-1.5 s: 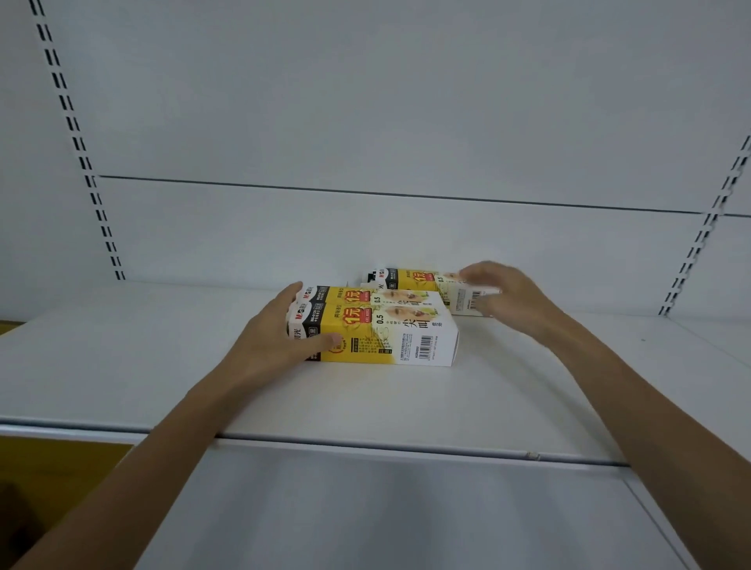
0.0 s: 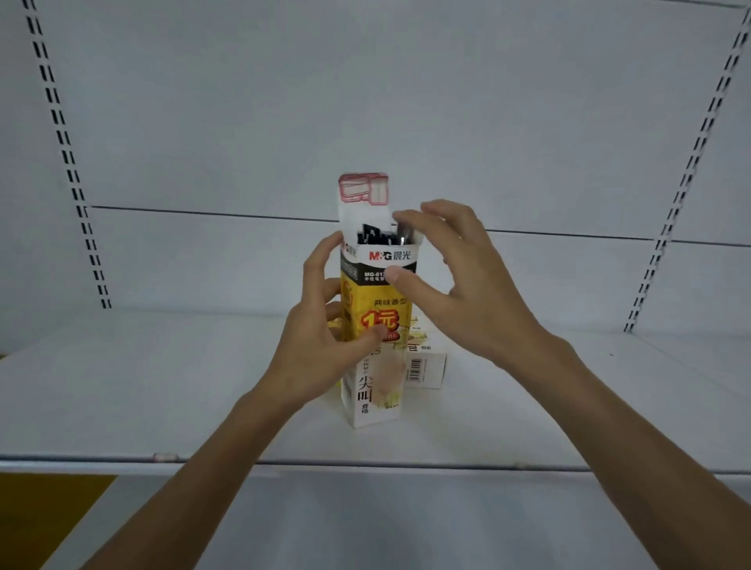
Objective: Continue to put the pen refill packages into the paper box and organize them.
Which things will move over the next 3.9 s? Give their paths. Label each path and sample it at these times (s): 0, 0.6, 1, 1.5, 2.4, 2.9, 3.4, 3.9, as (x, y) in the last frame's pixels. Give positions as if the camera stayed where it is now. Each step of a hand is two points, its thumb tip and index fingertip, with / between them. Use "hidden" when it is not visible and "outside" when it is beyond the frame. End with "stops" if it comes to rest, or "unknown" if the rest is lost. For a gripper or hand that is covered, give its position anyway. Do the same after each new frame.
yellow and white pen refill box: (377, 329) (378, 330) (375, 326) (380, 332) (381, 327) (360, 325) (367, 383) (365, 369)
yellow and white pen refill box: (420, 364) (420, 364) (420, 364) (420, 364) (420, 364) (420, 364) (420, 364) (354, 331)
left hand: (390, 327)/(354, 234) (395, 325)/(354, 228) (388, 324)/(354, 233) (397, 323)/(376, 232) (399, 301)/(363, 218) (373, 284)/(323, 231) (314, 415)/(262, 358) (329, 401)/(319, 313)
right hand: (390, 267)/(394, 212) (373, 270)/(368, 230) (381, 258)/(398, 186) (396, 230)/(394, 243) (389, 230)/(377, 219) (355, 330)/(370, 237) (411, 412)/(421, 308) (412, 400)/(406, 329)

